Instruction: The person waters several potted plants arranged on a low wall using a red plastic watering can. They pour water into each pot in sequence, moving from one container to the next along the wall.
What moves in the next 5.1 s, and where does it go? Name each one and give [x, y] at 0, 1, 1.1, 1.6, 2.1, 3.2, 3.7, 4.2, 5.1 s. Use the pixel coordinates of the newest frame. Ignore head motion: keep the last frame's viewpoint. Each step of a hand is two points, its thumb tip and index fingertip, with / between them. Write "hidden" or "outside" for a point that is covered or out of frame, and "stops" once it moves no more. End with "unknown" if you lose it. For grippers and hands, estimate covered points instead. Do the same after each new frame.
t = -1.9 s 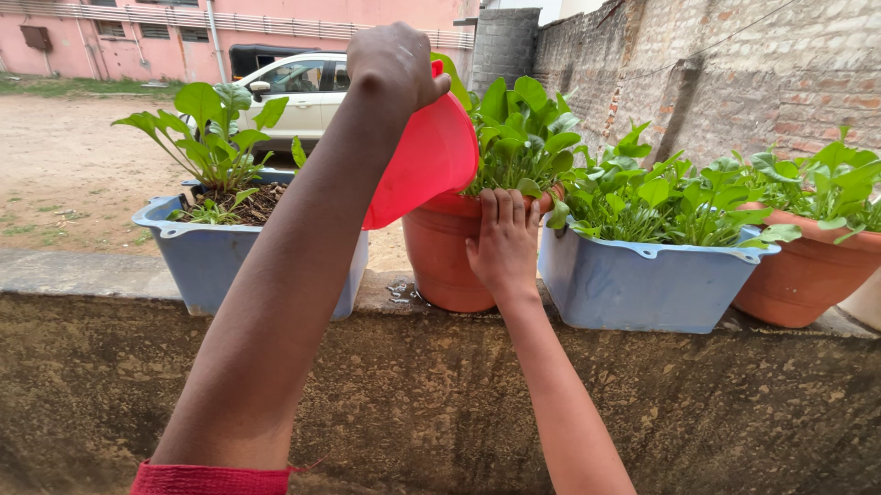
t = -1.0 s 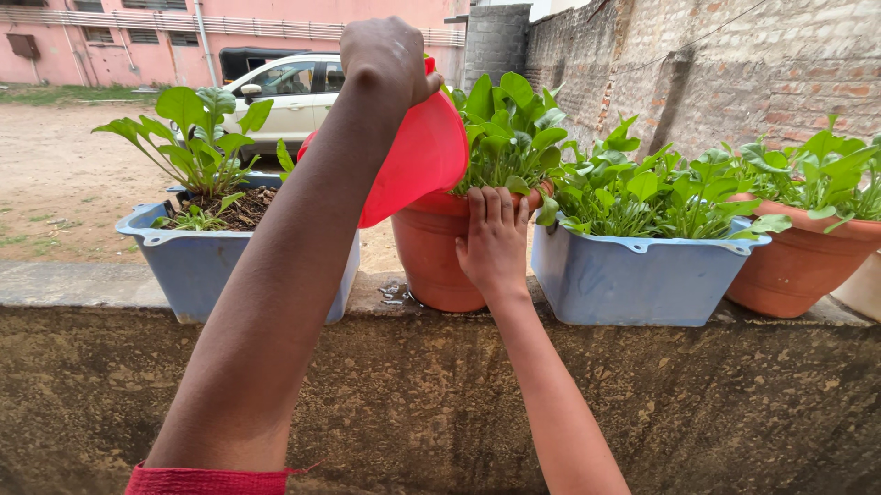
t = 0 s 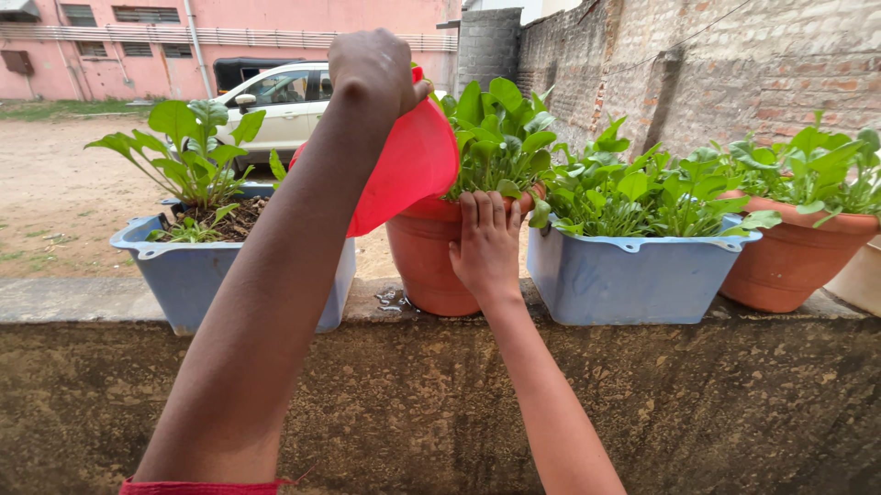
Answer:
right hand: [453, 243]/[466, 196] [455, 243]/[468, 194] [455, 242]/[467, 194] [448, 270]/[469, 217] [443, 280]/[469, 216] stops

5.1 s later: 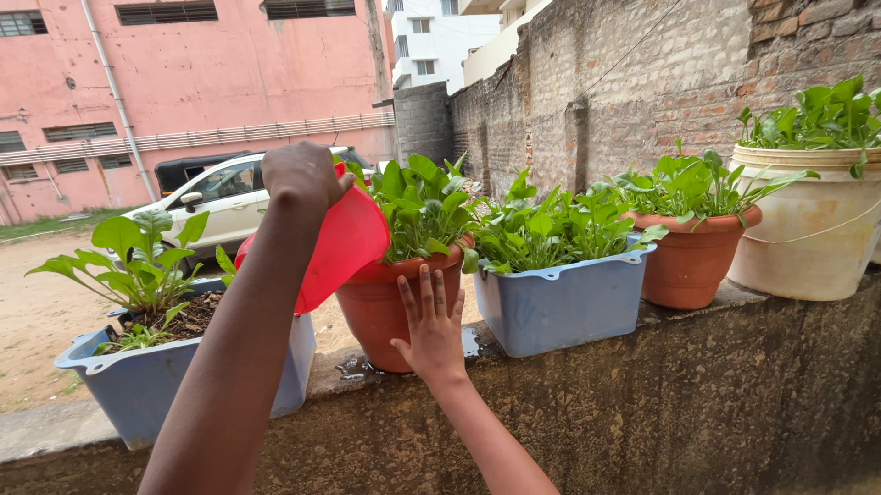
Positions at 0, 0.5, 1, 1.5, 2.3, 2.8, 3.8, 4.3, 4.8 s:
red plastic mug: [337, 243] [337, 242] [325, 260] [298, 382] [455, 477] [471, 345] [411, 258] [405, 252] [406, 244]
left hand: [354, 183]/[313, 180] [354, 183]/[313, 180] [323, 196]/[289, 201] [225, 405]/[238, 414] outside [365, 367]/[351, 354] [381, 337]/[368, 271] [360, 329]/[373, 278] [367, 331]/[375, 279]
right hand: [392, 342]/[405, 277] [393, 343]/[404, 277] [389, 345]/[407, 275] [387, 392]/[399, 356] outside/[497, 446] [470, 418]/[550, 359] [407, 292]/[488, 248] [406, 281]/[475, 237] [407, 265]/[476, 220]

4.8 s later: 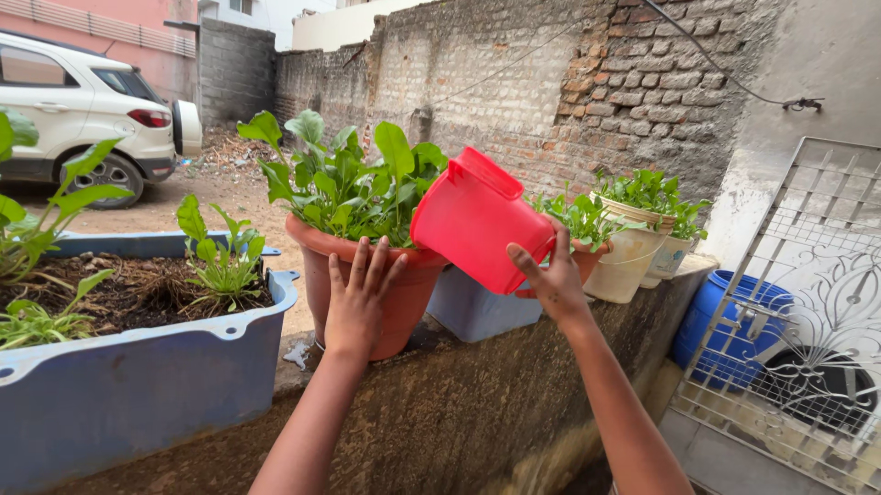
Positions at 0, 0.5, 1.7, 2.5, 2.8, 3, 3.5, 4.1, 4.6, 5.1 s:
red plastic mug: [482, 226] [477, 214] stops
right hand: [514, 247]/[543, 215] [507, 229]/[539, 206] [500, 228]/[534, 203] stops

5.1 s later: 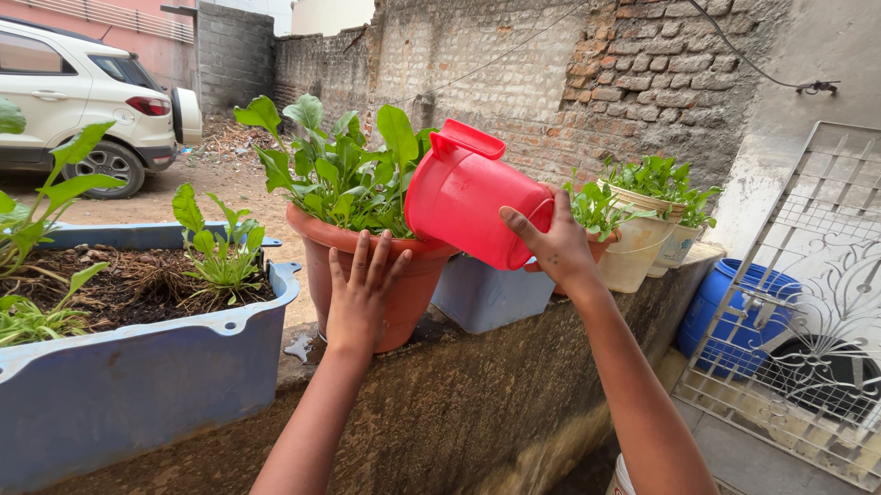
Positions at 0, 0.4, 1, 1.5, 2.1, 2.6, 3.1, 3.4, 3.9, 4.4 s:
right hand: [507, 213]/[543, 187] [505, 212]/[542, 186] [504, 211]/[538, 186] [503, 209]/[539, 184] [501, 209]/[538, 184] [500, 205]/[540, 180] [498, 201]/[537, 179] [497, 201]/[539, 177] [494, 197]/[536, 174] [517, 235]/[545, 208]

